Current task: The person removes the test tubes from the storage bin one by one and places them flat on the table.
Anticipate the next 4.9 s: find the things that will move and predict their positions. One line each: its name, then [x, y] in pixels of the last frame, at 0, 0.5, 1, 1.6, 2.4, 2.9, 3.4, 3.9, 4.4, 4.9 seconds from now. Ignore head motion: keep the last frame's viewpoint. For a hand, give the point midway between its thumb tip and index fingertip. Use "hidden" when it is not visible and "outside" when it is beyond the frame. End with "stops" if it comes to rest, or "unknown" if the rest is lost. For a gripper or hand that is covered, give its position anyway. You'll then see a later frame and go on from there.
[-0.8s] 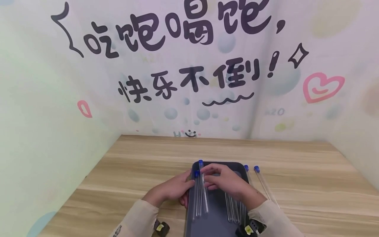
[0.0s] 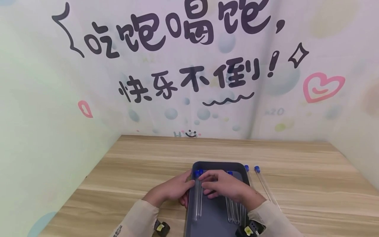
clear test tube with blue cap: [200, 194] [200, 193] [200, 193] [199, 193] [198, 192] [202, 184] [206, 179] stops
right hand: [199, 181] [200, 182] [200, 180] [200, 180] [199, 181] [201, 176] [203, 174] [203, 175] [205, 174] [206, 173]

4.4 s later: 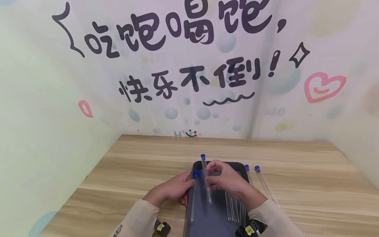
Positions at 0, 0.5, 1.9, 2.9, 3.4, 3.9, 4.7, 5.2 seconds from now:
clear test tube with blue cap: [207, 179] [208, 179] [210, 177] [210, 180] [211, 181] [211, 183] [213, 182] [230, 178]
right hand: [205, 175] [206, 173] [208, 172] [208, 175] [207, 176] [207, 177] [210, 176] [225, 172]

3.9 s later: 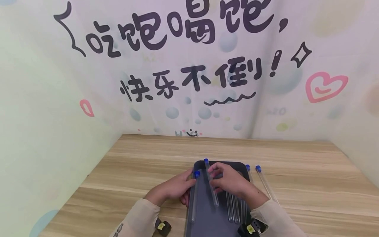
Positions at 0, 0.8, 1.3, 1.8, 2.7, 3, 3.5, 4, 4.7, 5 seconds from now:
clear test tube with blue cap: [211, 183] [214, 181] [231, 178] [239, 181] [249, 176] [251, 177] [254, 180] [254, 182] [252, 184] [252, 185]
right hand: [208, 177] [211, 176] [226, 172] [235, 176] [245, 170] [248, 171] [250, 173] [248, 176] stops

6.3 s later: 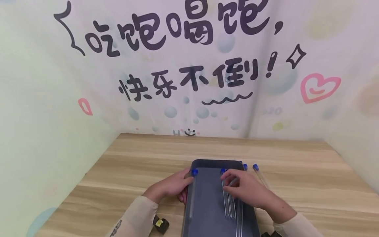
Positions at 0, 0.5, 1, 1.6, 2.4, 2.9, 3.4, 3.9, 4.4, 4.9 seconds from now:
clear test tube with blue cap: [232, 196] [228, 195] [229, 194] [225, 191] [221, 192] [221, 193] [224, 181] [241, 164] [250, 165] [251, 172]
clear test tube with blue cap: [226, 194] [226, 194] [226, 194] [220, 193] [216, 195] [216, 194] [219, 192] stops
right hand: [221, 184] [215, 190] [219, 189] [219, 191] [217, 192] [217, 189] [222, 182] [238, 163] [247, 163] [247, 171]

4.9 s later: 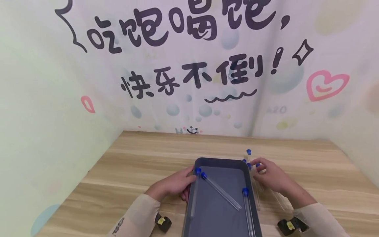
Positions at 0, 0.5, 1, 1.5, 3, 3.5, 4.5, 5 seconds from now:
right hand: [251, 170] [250, 173] [251, 173] [251, 165] [226, 179] [225, 183] [226, 182] [224, 185]

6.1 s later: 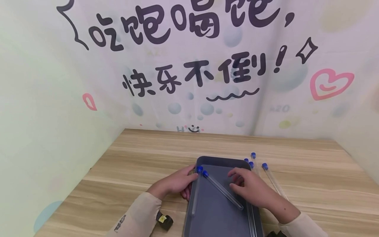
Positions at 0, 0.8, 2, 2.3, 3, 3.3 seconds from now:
clear test tube with blue cap: [223, 190] [223, 190] [224, 190] [224, 190] [224, 189] [224, 182]
right hand: [228, 181] [235, 170] [223, 188] [223, 190] [224, 188] [224, 182]

